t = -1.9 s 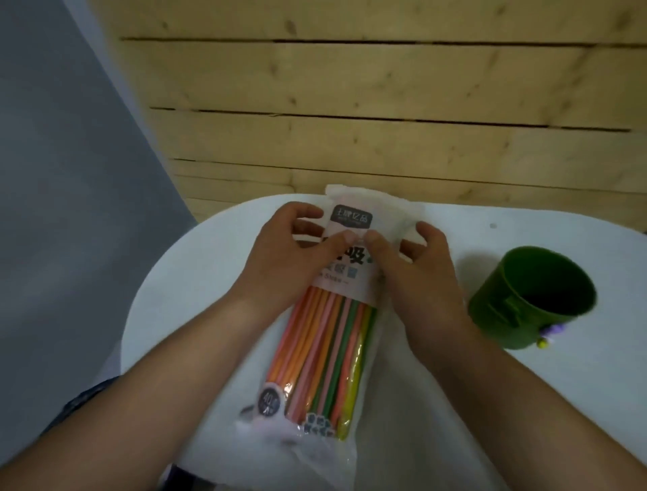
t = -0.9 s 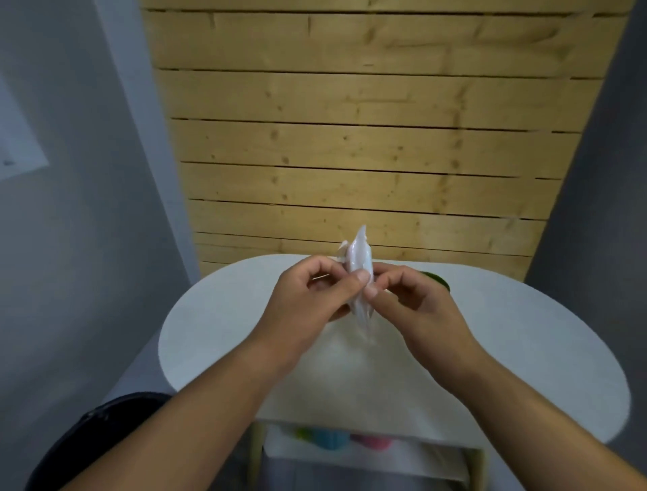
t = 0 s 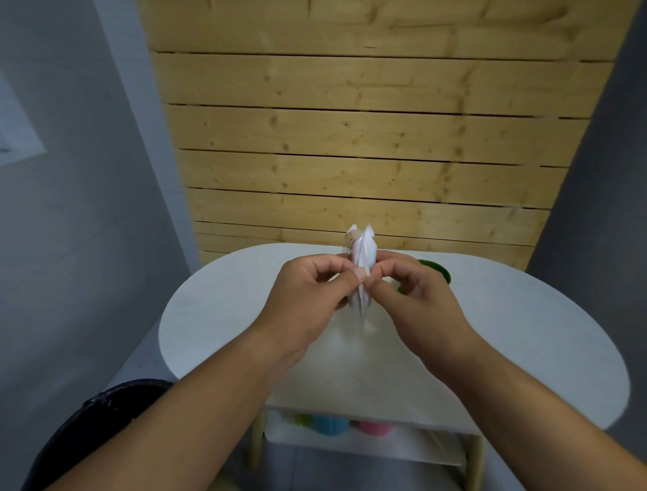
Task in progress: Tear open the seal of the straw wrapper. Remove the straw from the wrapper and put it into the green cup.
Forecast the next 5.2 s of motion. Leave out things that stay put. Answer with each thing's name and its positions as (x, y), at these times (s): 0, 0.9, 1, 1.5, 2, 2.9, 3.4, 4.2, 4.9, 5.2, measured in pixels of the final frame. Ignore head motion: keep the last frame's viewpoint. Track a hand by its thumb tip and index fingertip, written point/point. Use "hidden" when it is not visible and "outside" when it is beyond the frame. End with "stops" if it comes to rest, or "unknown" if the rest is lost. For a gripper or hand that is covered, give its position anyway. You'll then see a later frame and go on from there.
white plastic straw bag: (361, 268) (363, 263) (352, 267) (314, 227) (290, 227) (289, 255) (282, 256) (269, 258) (252, 270) (265, 268)
bunch of orange and yellow straws: hidden hidden hidden hidden hidden (345, 246) (342, 246) (379, 244) (478, 245) (529, 243)
left hand: (359, 272)/(366, 277) (334, 248)/(349, 279) (328, 255)/(358, 290) (332, 218)/(321, 214) (365, 262)/(360, 242) (348, 259)/(344, 247) (335, 258)/(332, 245) (321, 252)/(314, 241) (308, 258)/(308, 254) (323, 262)/(323, 257)
right hand: (365, 278)/(361, 286) (413, 246)/(395, 234) (410, 250)/(387, 244) (437, 255)/(395, 253) (430, 270)/(388, 272) (419, 254)/(407, 269) (416, 246)/(411, 259) (428, 245)/(419, 262) (504, 232)/(485, 238) (562, 228)/(537, 236)

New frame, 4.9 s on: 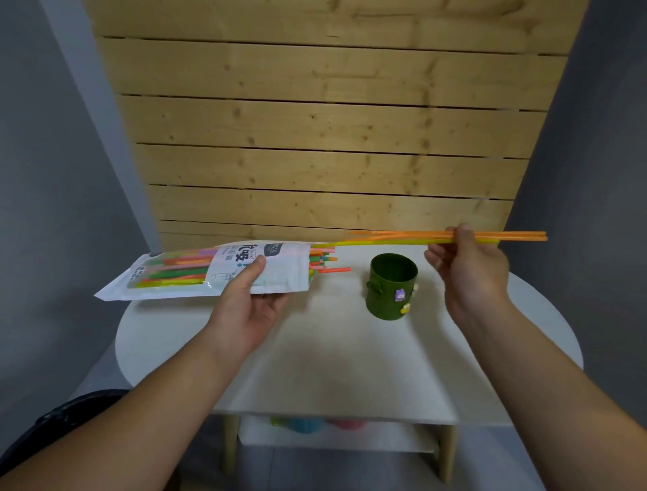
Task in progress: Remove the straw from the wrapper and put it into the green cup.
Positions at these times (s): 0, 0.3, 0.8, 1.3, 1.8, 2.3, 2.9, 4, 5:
white plastic straw bag: (212, 270) (225, 268) (262, 272) (258, 266) (266, 262) (269, 261) (251, 261) (240, 261) (224, 271)
bunch of orange and yellow straws: (441, 237) (495, 236) (505, 235) (452, 252) (459, 249) stops
bunch of pink and orange straws: hidden hidden hidden hidden (322, 258) (324, 261) (340, 254) (352, 247) (478, 236)
left hand: (272, 256)/(272, 251) (288, 259)/(288, 255) (321, 270)/(316, 260) (316, 267)/(311, 256) (324, 272)/(320, 249) (324, 274)/(322, 253) (308, 263)/(306, 248) (293, 253)/(289, 241) (283, 260)/(282, 253)
right hand: (466, 224)/(448, 230) (518, 218)/(495, 227) (496, 211)/(479, 230) (419, 253)/(430, 262) (384, 263)/(381, 268) (379, 270)/(376, 271) (406, 260)/(400, 263) (387, 243)/(371, 257) (511, 220)/(492, 224)

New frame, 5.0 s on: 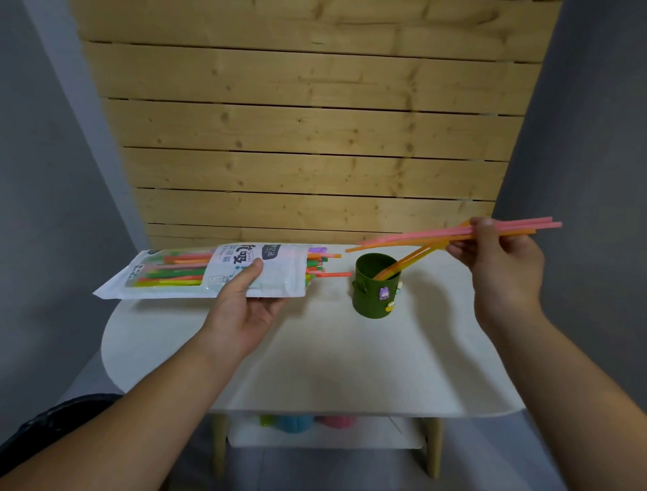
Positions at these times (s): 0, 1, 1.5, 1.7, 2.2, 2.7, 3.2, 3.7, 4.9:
white plastic straw bag: (210, 271) (226, 269) (240, 265) (239, 266) (226, 268) (232, 270) (214, 271) (225, 273) (243, 269)
bunch of pink and orange straws: (455, 235) (426, 252) (432, 251) (432, 251) (432, 251) (432, 251) (432, 251) hidden hidden
bunch of purple, pink and orange straws: hidden hidden (290, 254) (293, 256) (324, 255) (344, 256) (409, 245) (464, 246) (428, 256)
left hand: (269, 260)/(268, 253) (283, 265)/(278, 255) (298, 270)/(294, 252) (296, 270)/(294, 253) (281, 261)/(280, 249) (287, 264)/(284, 253) (270, 260)/(272, 251) (284, 266)/(279, 257) (295, 268)/(292, 254)
right hand: (485, 219)/(468, 223) (411, 251)/(434, 261) (353, 275)/(352, 264) (360, 276)/(358, 267) (391, 259)/(389, 257) (368, 247)/(358, 249) (433, 230)/(421, 239) (485, 225)/(468, 239) (363, 271)/(358, 269)

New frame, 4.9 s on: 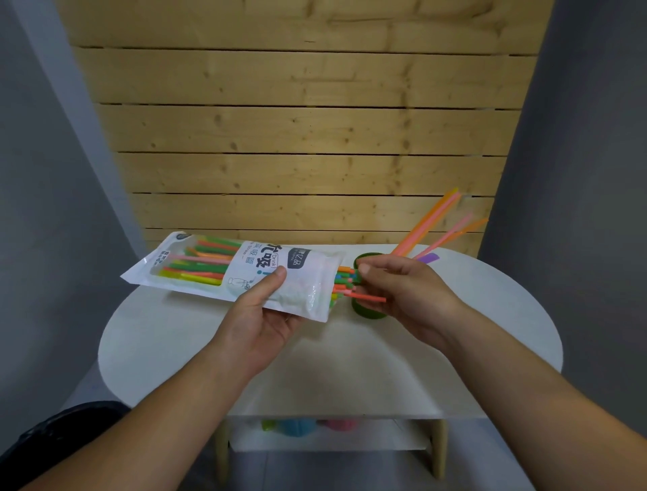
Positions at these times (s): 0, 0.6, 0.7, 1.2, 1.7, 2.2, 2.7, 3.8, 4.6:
white plastic straw bag: (237, 272) (220, 272) (216, 271) (210, 280) (202, 278) (185, 276) (190, 282) (190, 288) (209, 285)
bunch of green and blue straws: (283, 265) (307, 263) (308, 263) (290, 273) (293, 272) (292, 263) (310, 262) (453, 269) (426, 243)
left hand: (290, 270)/(287, 256) (275, 265)/(275, 252) (269, 264)/(271, 252) (253, 263)/(264, 259) (257, 262)/(253, 255) (242, 257)/(238, 252) (248, 265)/(244, 259) (253, 269)/(246, 264) (269, 274)/(261, 267)
right hand: (359, 271)/(354, 269) (375, 271)/(371, 265) (375, 273)/(371, 266) (340, 279)/(333, 273) (348, 277)/(342, 269) (348, 264)/(357, 248) (353, 252)/(343, 258) (505, 255)/(485, 261) (438, 219)/(438, 229)

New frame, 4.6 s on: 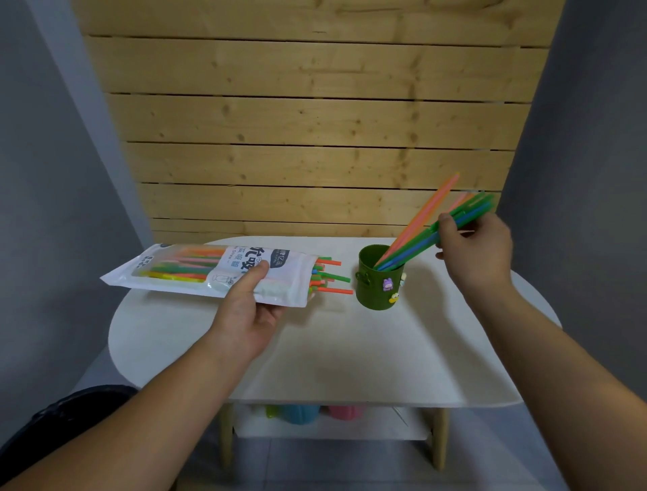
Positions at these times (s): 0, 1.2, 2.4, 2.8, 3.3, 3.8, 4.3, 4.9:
white plastic straw bag: (217, 272) (223, 270) (232, 267) (230, 267) (228, 267) (218, 267) (222, 271) (205, 274)
bunch of green and blue straws: (433, 234) (415, 229) stops
bunch of green, red and pink straws: hidden hidden (293, 263) (308, 264) (321, 267) (318, 259) (345, 257) (442, 248)
left hand: (275, 262)/(268, 256) (281, 261)/(275, 253) (287, 260)/(284, 251) (284, 262)/(282, 253) (284, 261)/(280, 252) (275, 254)/(273, 249) (279, 258)/(278, 252) (265, 258)/(262, 253)
right hand: (445, 210)/(444, 221) (381, 265)/(382, 282) (362, 261)/(362, 259) (370, 273)/(368, 274) (366, 269)/(371, 264) (355, 262)/(343, 274) (375, 243)/(369, 251) (475, 231)/(466, 235)

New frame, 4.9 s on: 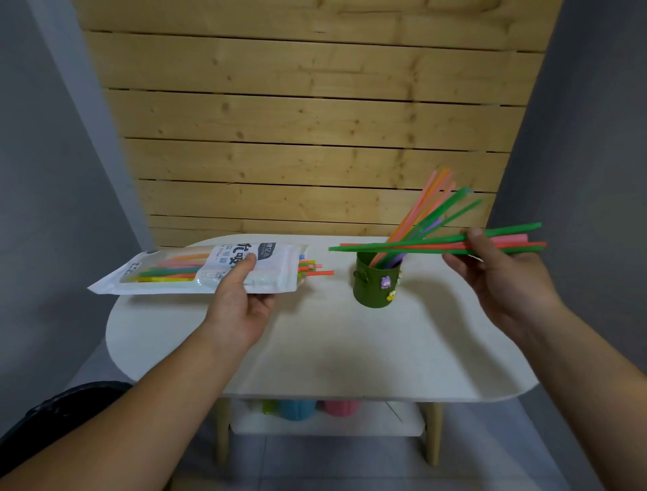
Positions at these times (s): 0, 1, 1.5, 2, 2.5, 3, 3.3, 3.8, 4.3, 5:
white plastic straw bag: (205, 269) (233, 270) (235, 269) (234, 266) (238, 264) (227, 264) (230, 265) (223, 265) (211, 261) (219, 264)
bunch of green, red and pink straws: (440, 245) (438, 239) (420, 231) stops
bunch of yellow, green, pink and red straws: hidden hidden hidden hidden (281, 271) (306, 271) (306, 272) (309, 270) (301, 259) (326, 260)
left hand: (265, 254)/(261, 250) (288, 263)/(284, 256) (289, 264)/(288, 258) (288, 259)/(284, 251) (292, 258)/(289, 246) (284, 257)/(280, 247) (287, 257)/(281, 246) (281, 255)/(274, 247) (270, 245)/(265, 238) (277, 250)/(272, 242)
right hand: (471, 230)/(462, 234) (441, 223)/(435, 229) (416, 226)/(413, 230) (386, 260)/(386, 282) (345, 279)/(343, 281) (367, 277)/(366, 276) (357, 275)/(353, 275) (372, 273)/(366, 276) (357, 281)/(352, 276) (367, 246)/(356, 251)

